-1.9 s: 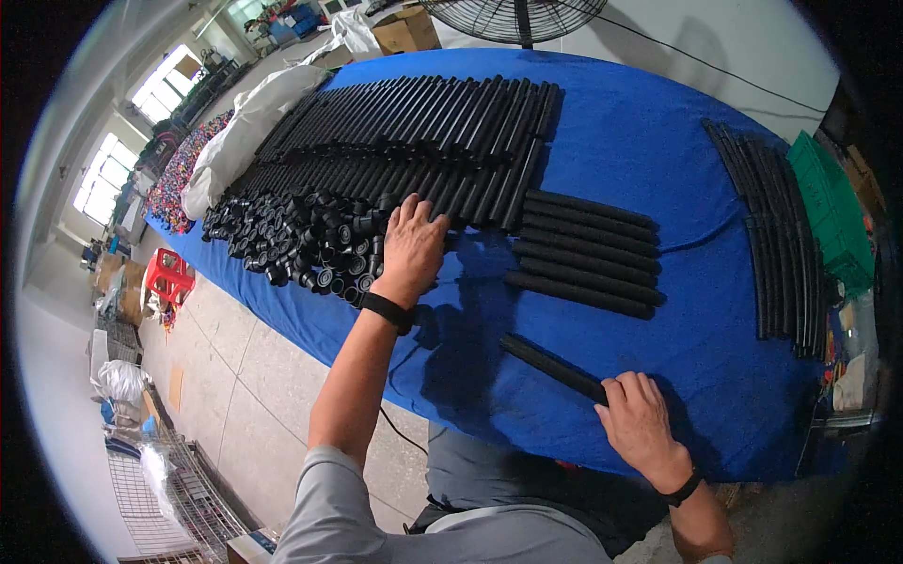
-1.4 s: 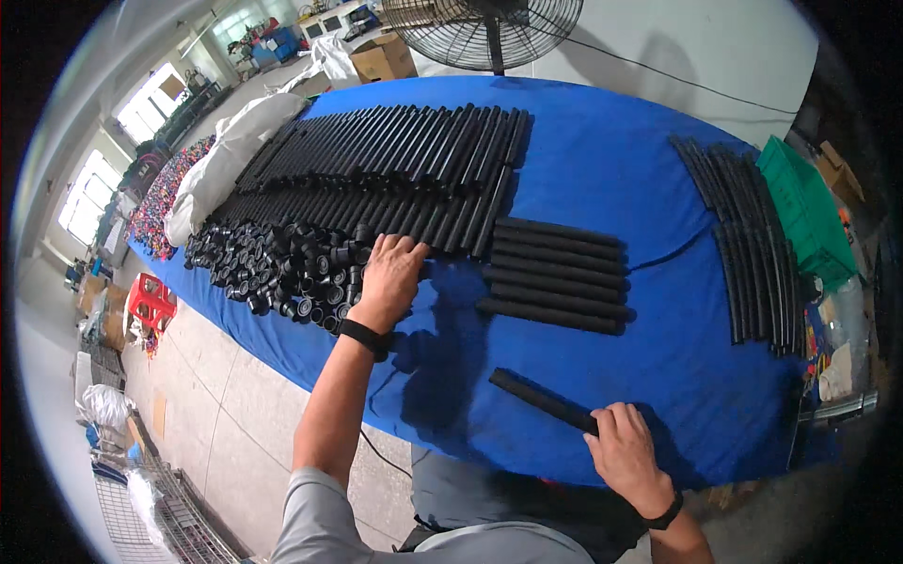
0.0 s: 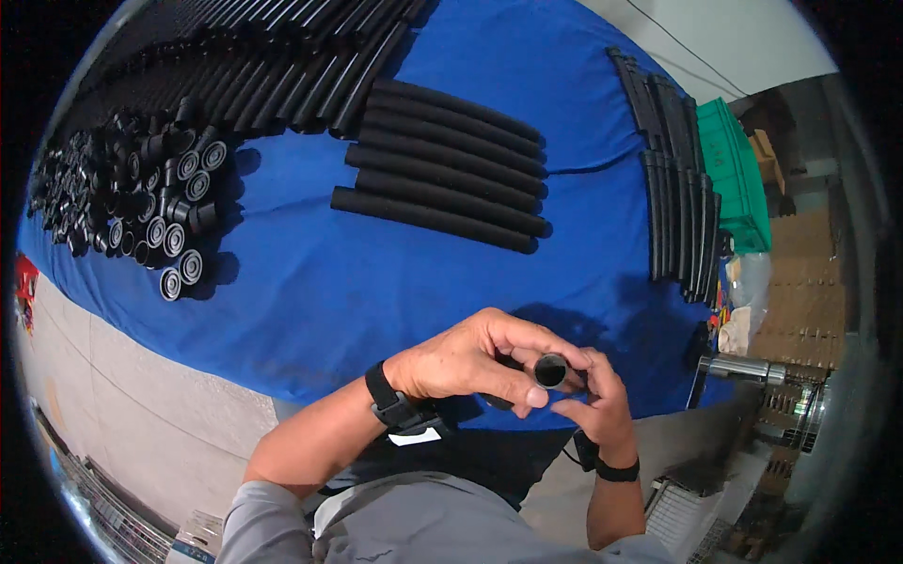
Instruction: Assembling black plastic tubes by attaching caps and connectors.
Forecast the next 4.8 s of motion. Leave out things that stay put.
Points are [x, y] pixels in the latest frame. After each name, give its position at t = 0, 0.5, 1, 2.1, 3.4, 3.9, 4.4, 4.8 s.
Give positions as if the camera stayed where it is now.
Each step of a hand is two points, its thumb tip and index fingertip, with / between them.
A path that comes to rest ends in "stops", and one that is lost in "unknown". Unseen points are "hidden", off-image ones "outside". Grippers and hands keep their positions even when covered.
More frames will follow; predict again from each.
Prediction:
black plastic tube: [560, 375] [564, 382] [650, 365] [574, 358] [564, 357] [572, 359] [593, 347] [582, 359]
black plastic end cap: [499, 398] [501, 399] [505, 358] [510, 385] [519, 391] [510, 392] [523, 303] [519, 305]
left hand: [541, 402]/[575, 362] [545, 413]/[583, 372] [547, 335]/[563, 326] [552, 380]/[580, 340] [560, 387]/[587, 343] [558, 376]/[588, 338] [518, 284]/[545, 267] [503, 265]/[535, 295]
right hand: [548, 400]/[565, 366] [567, 401]/[571, 366] [620, 373]/[636, 350] [571, 382]/[588, 348] [585, 384]/[594, 365] [571, 381]/[581, 355] [580, 386]/[571, 376] [572, 398]/[564, 386]

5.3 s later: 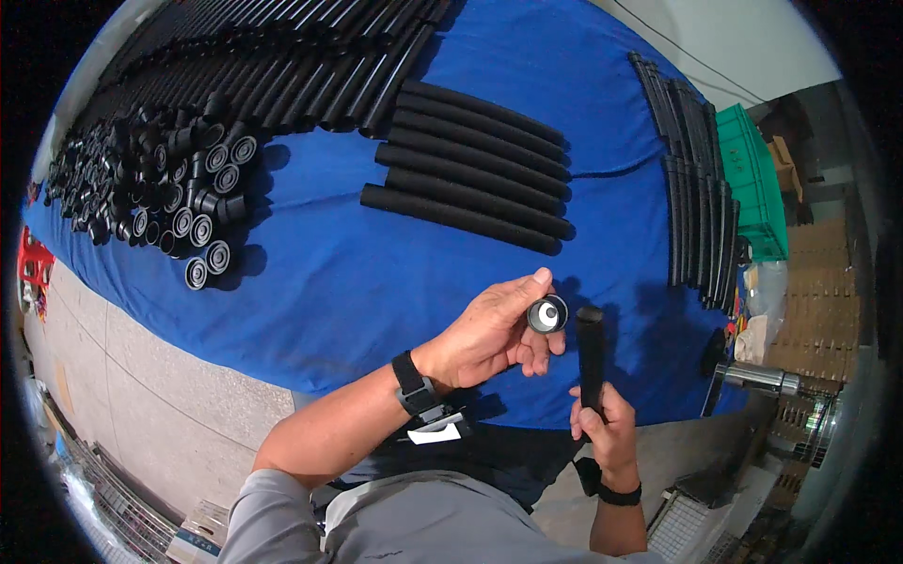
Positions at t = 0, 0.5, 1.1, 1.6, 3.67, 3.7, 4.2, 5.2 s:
black plastic tube: [591, 369] [557, 370] [518, 362] [505, 357] [530, 357] [529, 357] [532, 353] [537, 353]
black plastic end cap: [547, 314] [531, 300] [488, 283] [471, 279] [488, 296] [487, 296] [476, 281] [475, 280]
left hand: [533, 266]/[559, 307] [515, 258]/[543, 283] [475, 238]/[505, 273] [460, 240]/[481, 269] [509, 314]/[503, 300] [509, 314]/[502, 300] [500, 295]/[494, 285] [496, 293]/[491, 273]
right hand: [582, 408]/[575, 398] [552, 415]/[561, 390] [525, 425]/[540, 379] [507, 415]/[534, 362] [539, 405]/[553, 373] [538, 404]/[553, 373] [551, 406]/[563, 380] [556, 406]/[568, 384]

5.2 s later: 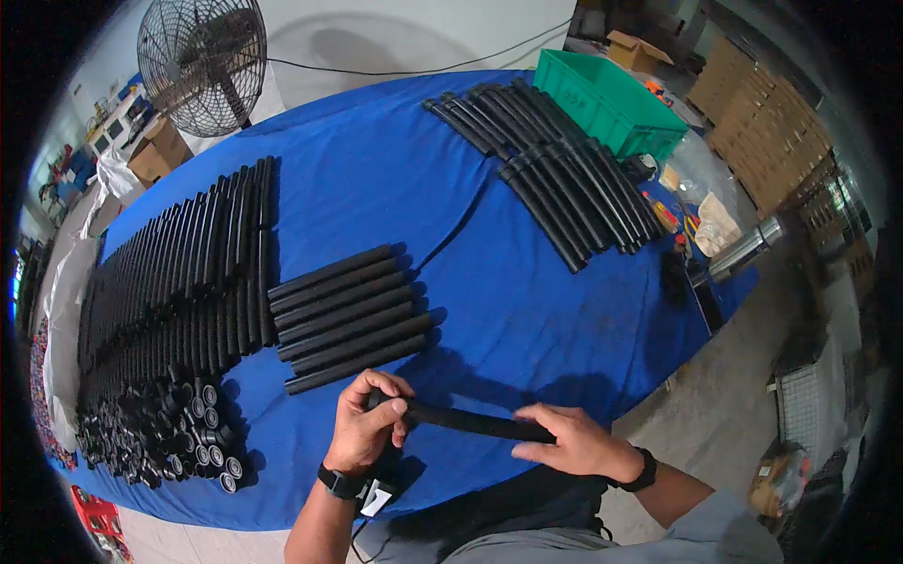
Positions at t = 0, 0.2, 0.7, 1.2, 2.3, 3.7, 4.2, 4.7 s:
black plastic tube: [467, 422] [465, 420] [465, 425] [499, 222] [492, 119] hidden hidden hidden
black plastic end cap: [381, 403] [378, 400] [385, 398] [437, 175] hidden hidden hidden hidden
black plastic tube: [357, 364] [357, 364] [357, 364] [357, 364] [357, 364] [371, 402] [438, 417] [541, 375]
black plastic end cap: [223, 436] [223, 436] [223, 436] [223, 436] [223, 436] [239, 437] [259, 426] [454, 409]
left hand: [401, 403]/[390, 391] [400, 403]/[389, 389] [399, 408]/[387, 377] [378, 409]/[390, 348] [418, 435]/[430, 390] [256, 441]/[244, 423] [263, 430]/[257, 400] [470, 384]/[482, 344]
right hand: [518, 447]/[523, 423] [520, 448]/[530, 430] [521, 450]/[526, 435] [556, 278]/[568, 261] [503, 135]/[514, 121] [427, 399]/[410, 381] [498, 413]/[490, 399] [552, 401]/[566, 383]

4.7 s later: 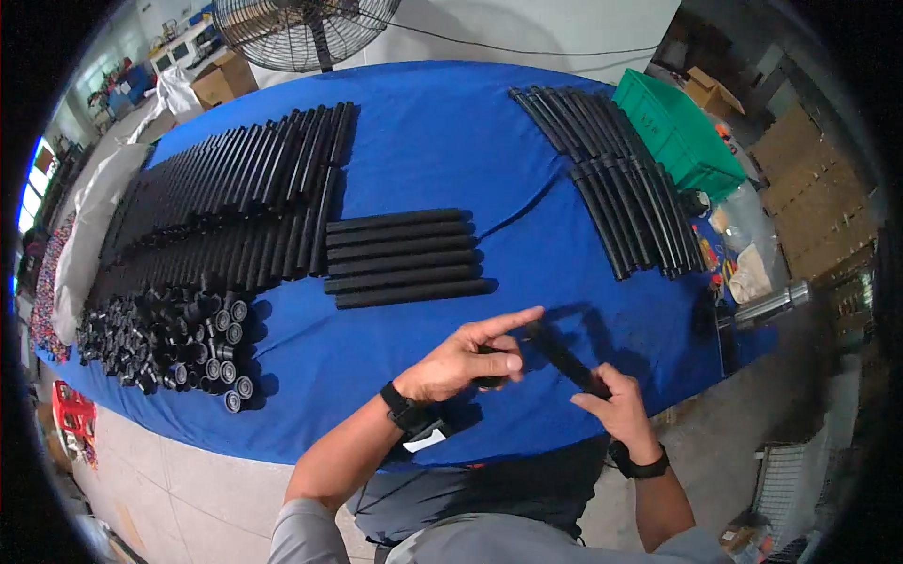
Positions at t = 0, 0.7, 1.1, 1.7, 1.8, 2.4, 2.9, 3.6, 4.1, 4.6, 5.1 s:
black plastic tube: [573, 367] [530, 382] [524, 382] [549, 365] [542, 366] [536, 364] [604, 350] [555, 374] [512, 383] stops
black plastic end cap: [490, 375] [485, 403] [485, 404] [501, 401] [497, 402] [498, 404] [483, 343] [480, 344] [482, 338] [474, 340] [476, 350]
left hand: [512, 354]/[529, 322] [517, 407]/[554, 369] [518, 399]/[554, 363] [535, 392]/[558, 348] [532, 391]/[556, 350] [534, 391]/[555, 353] [482, 319]/[502, 301] [457, 296]/[493, 327] [449, 292]/[495, 328] [463, 301]/[498, 318] [477, 312]/[485, 346]
right hand: [574, 396]/[590, 382] [567, 405]/[568, 372] [556, 407]/[559, 379] [606, 357]/[588, 355] [604, 358]/[583, 356] [590, 352]/[561, 346] [629, 357]/[606, 340] [569, 422]/[568, 398] [557, 433]/[549, 403] [550, 443]/[543, 400] [546, 435]/[544, 392]

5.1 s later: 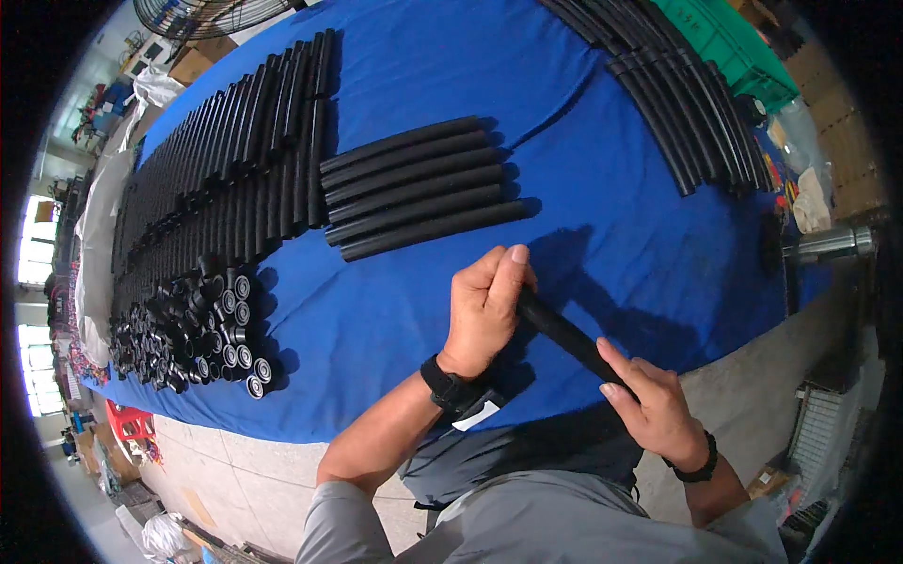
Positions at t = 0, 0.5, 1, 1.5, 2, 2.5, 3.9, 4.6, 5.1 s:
black plastic tube: [576, 343] [570, 337] [506, 329] [531, 346] [553, 353] [512, 388] [522, 363] [515, 350] [520, 353]
black plastic end cap: [519, 295] [509, 273] [444, 263] [470, 282] [474, 294] [426, 356] [418, 351] [414, 344] [419, 343]
left hand: [515, 245]/[529, 285] [422, 220]/[512, 219] [395, 223]/[459, 242] [416, 218]/[473, 242] [491, 263]/[488, 277] [418, 324]/[425, 338] [429, 338]/[432, 343] [432, 326]/[437, 336] [429, 323]/[437, 333]
right hand: [607, 389]/[604, 339] [598, 389]/[596, 341] [551, 388]/[554, 338] [553, 398]/[568, 345] [579, 404]/[590, 352] [553, 422]/[562, 394] [584, 386]/[587, 356] [586, 365]/[586, 336] [586, 369]/[585, 340]

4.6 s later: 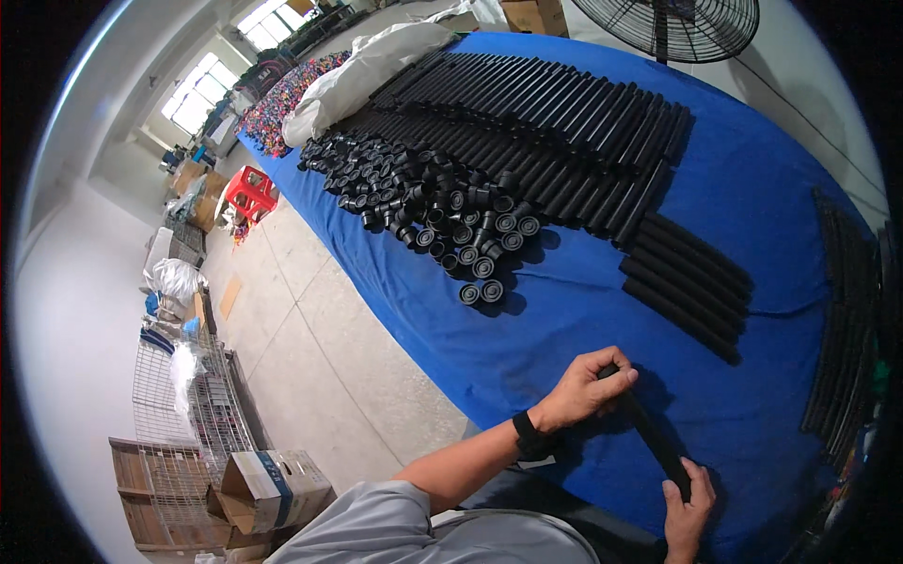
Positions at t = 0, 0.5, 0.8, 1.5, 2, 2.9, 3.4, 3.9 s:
black plastic tube: [652, 433] [654, 437] [653, 439] [654, 437] [654, 437] [670, 438] [703, 449] [692, 441]
black plastic end cap: [610, 374] [613, 376] [613, 376] [613, 373] [612, 373] [641, 360] [692, 370] [686, 368]
left hand: [634, 373]/[626, 382] [635, 370]/[628, 380] [637, 370]/[628, 381] [634, 365]/[629, 377] [637, 368]/[628, 379] [665, 356]/[656, 368] [713, 373]/[699, 384] [707, 367]/[692, 382]
right hand: [669, 482]/[684, 465] [669, 484]/[684, 466] [669, 488]/[683, 470] [671, 486]/[683, 468] [675, 485]/[685, 468] [675, 488]/[693, 470] [697, 505]/[715, 491] [678, 491]/[708, 470]

